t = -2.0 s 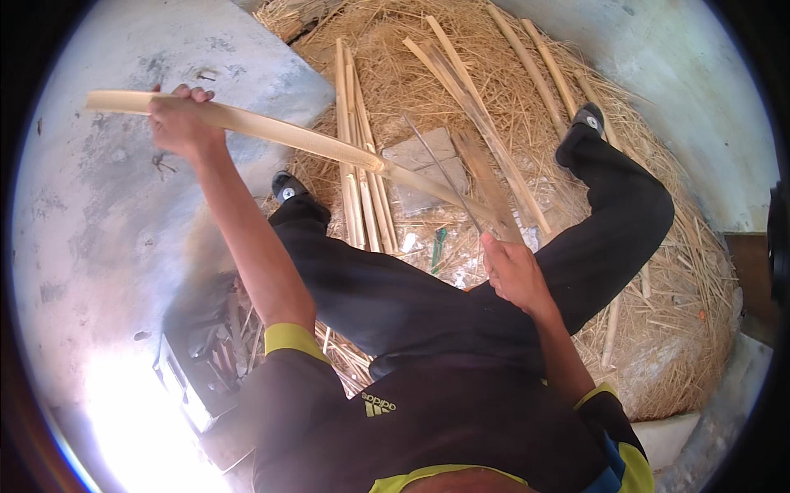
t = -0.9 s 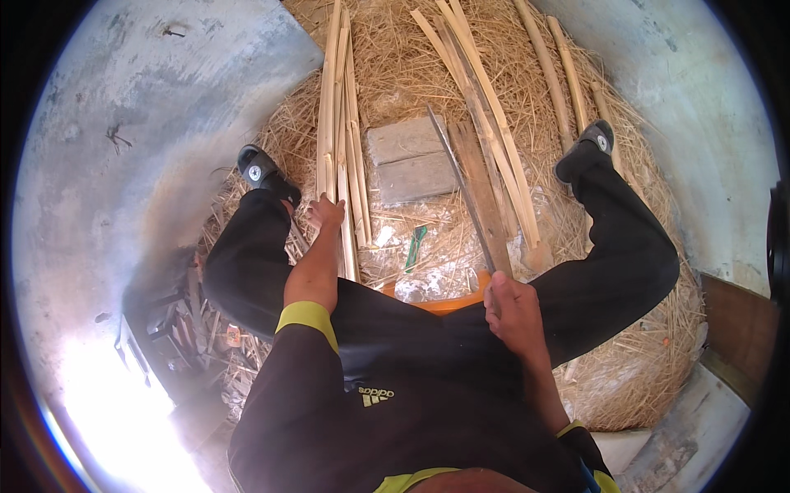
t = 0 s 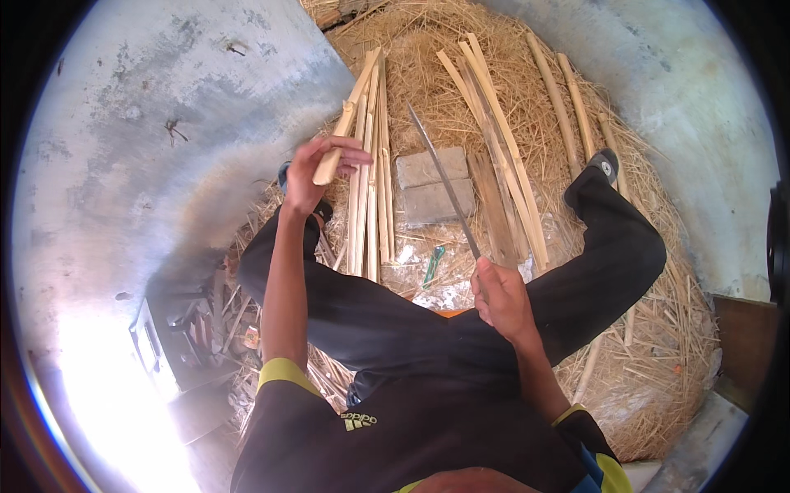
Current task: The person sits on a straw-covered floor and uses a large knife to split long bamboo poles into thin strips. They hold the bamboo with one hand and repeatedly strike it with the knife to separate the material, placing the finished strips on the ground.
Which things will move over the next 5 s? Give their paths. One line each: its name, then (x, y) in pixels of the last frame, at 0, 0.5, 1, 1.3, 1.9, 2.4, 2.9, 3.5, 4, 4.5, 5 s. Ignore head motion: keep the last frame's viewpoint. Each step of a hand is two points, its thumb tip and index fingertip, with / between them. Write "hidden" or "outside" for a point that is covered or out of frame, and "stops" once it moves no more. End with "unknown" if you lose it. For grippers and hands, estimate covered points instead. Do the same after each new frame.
large machete knife: (449, 191) (479, 194) (473, 198) (446, 191) (406, 188) (362, 206) (336, 206) (368, 247) (427, 157) (383, 190) (391, 205)
split bamboo strip: (348, 111) (321, 95) (268, 106) (316, 138) (347, 146) (309, 143) (297, 155) (331, 160) (327, 153) (339, 142) (349, 142)
left hand: (326, 146)/(357, 137) (289, 116)/(291, 107) (117, 114)/(138, 121) (89, 249)/(179, 161) (68, 274)/(183, 179) unknown
right hand: (485, 259)/(479, 292) (507, 269)/(495, 301) (501, 275)/(495, 307) (485, 284)/(473, 306) (473, 320)/(447, 333) (441, 332)/(433, 351) (437, 341)/(441, 366) (436, 336)/(437, 354) (470, 284)/(441, 320) (437, 270)/(441, 296) (432, 270)/(437, 305)

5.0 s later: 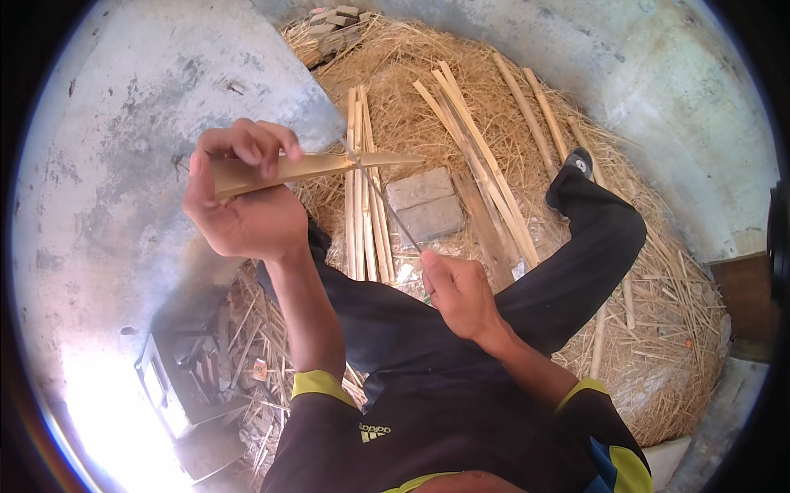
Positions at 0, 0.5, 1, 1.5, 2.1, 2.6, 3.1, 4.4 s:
large machete knife: (388, 205) (377, 162) (388, 135) (393, 116) (402, 157) (382, 138) (467, 146) (450, 147)
split bamboo strip: (347, 160) (351, 167) (363, 159) (371, 155) (376, 152) (374, 139) (375, 149) (346, 161)
left hand: (180, 175)/(244, 161) (203, 154)/(244, 178) (217, 136)/(259, 167) (233, 129)/(266, 163) (266, 113)/(303, 158) (258, 117)/(285, 155) (256, 112)/(284, 154) (193, 182)/(222, 207)
right hand: (428, 253)/(436, 290) (428, 226)/(438, 269) (433, 203)/(441, 251) (437, 178)/(440, 238) (443, 181)/(441, 234) (418, 186)/(426, 221) (427, 188)/(430, 217) (474, 202)/(466, 242)

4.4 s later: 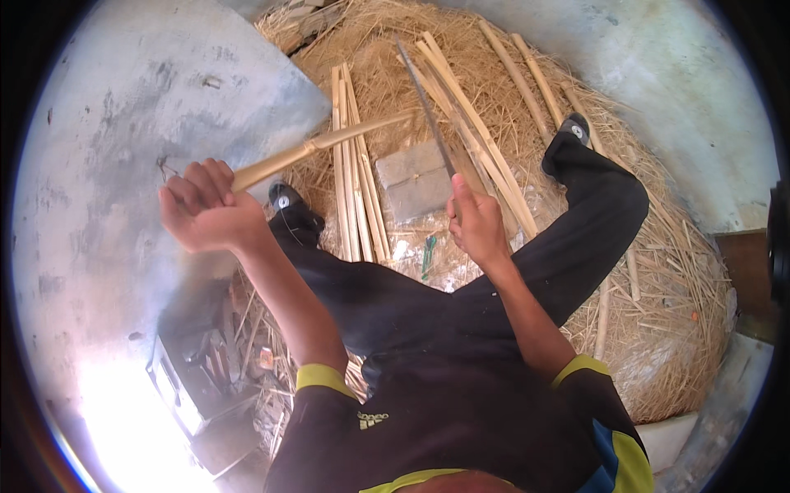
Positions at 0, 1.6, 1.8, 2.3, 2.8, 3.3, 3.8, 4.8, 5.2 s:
large machete knife: (430, 118) (372, 161) (327, 145) (410, 129) (357, 115) (338, 112) (445, 122) (547, 66) (596, 104)
split bamboo strip: (314, 145) (308, 156) (310, 153) (305, 154) (326, 155) (325, 153) (307, 172) (375, 119) (380, 124)
left hand: (161, 191)/(193, 210) (170, 205)/(204, 222) (171, 207)/(202, 223) (167, 210)/(200, 225) (186, 209)/(226, 228) (186, 213)/(227, 233) (115, 343)/(133, 357) (171, 255)/(180, 265) (181, 209)/(187, 221)
right hand: (460, 175)/(455, 218) (391, 201)/(414, 224) (370, 202)/(392, 224) (420, 171)/(424, 203) (358, 201)/(362, 184) (353, 194)/(346, 160) (425, 132)/(407, 145) (483, 68)/(472, 72) (574, 97)/(556, 103)

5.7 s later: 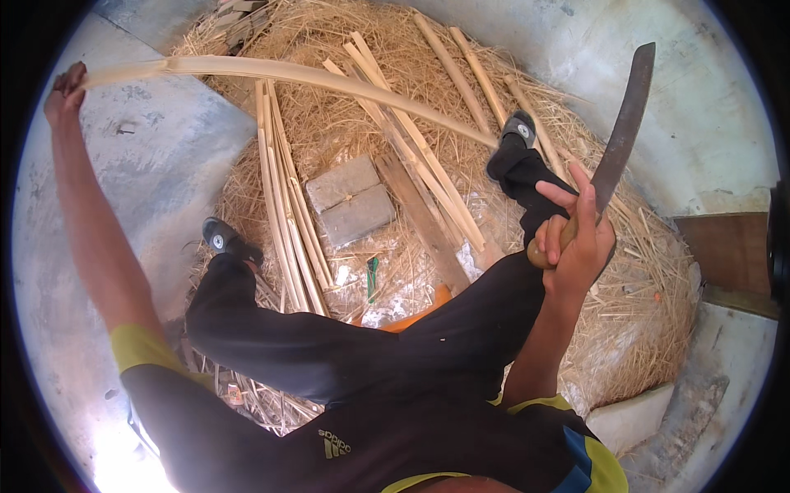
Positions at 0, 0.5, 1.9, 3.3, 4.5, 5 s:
large machete knife: (616, 154) (582, 151) (435, 172) (353, 165) (411, 141) (236, 233)
split bamboo strip: (345, 137) (385, 129) hidden hidden hidden hidden
split bamboo strip: hidden hidden (285, 182) (246, 132) (121, 242) (173, 266)
right hand: (595, 188)/(572, 170) (547, 208)/(531, 195) (434, 256)/(428, 242) (350, 250)/(364, 226) (403, 208)/(404, 207) (336, 313)/(333, 322)

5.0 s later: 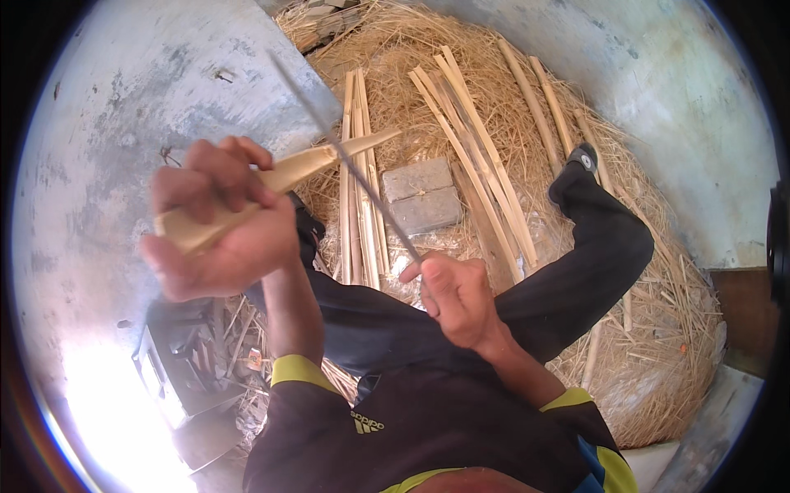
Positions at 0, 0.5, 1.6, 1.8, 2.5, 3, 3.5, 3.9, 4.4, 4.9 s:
large machete knife: (355, 170) (459, 149) (393, 172) (362, 165) (424, 109) (322, 145) (436, 172) (357, 150) (386, 158) (378, 157)
split bamboo strip: (333, 152) (344, 168) (336, 164) (335, 163) (337, 162) (316, 164) (324, 151) (326, 147) stops
left hand: (154, 228)/(226, 193) (226, 204)/(272, 191) (231, 191)/(274, 199) (221, 202)/(263, 206) (228, 204)/(274, 213) (214, 185)/(249, 195) (216, 171)/(258, 179) (220, 176)/(258, 185) (203, 178)/(245, 176) (201, 189)/(254, 188)
right hand: (436, 257)/(419, 275) (443, 244)/(432, 271) (414, 217)/(423, 255) (402, 199)/(431, 237) (452, 195)/(437, 240) (363, 186)/(402, 223) (449, 195)/(459, 216) (388, 193)/(406, 228) (404, 184)/(411, 227) (406, 186)/(425, 230)

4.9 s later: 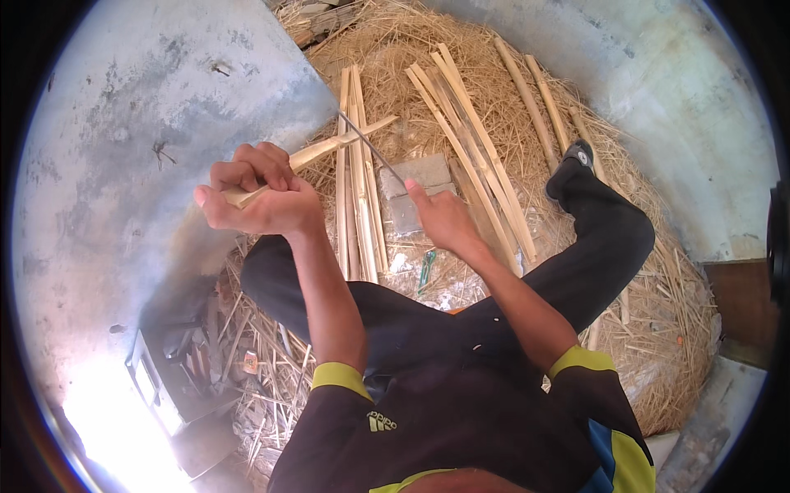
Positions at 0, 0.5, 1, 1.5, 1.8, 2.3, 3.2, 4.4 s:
large machete knife: (377, 153) (331, 134) (300, 106) (400, 91) (384, 156) (347, 141) (388, 152) (384, 147)
split bamboo strip: (336, 143) (335, 143) (329, 150) (328, 142) (328, 136) (335, 142) (343, 142) (357, 163)
left hand: (197, 185)/(254, 184) (217, 179)/(255, 193) (224, 175)/(260, 192) (217, 174)/(259, 188) (207, 170)/(249, 184) (220, 172)/(267, 185) (231, 170)/(272, 184) (236, 239)/(274, 252)
right hand: (407, 181)/(426, 226) (375, 168)/(415, 210) (355, 150)/(390, 195) (438, 154)/(442, 204) (413, 190)/(433, 225) (391, 179)/(418, 226) (414, 175)/(429, 223) (432, 211)/(421, 257)

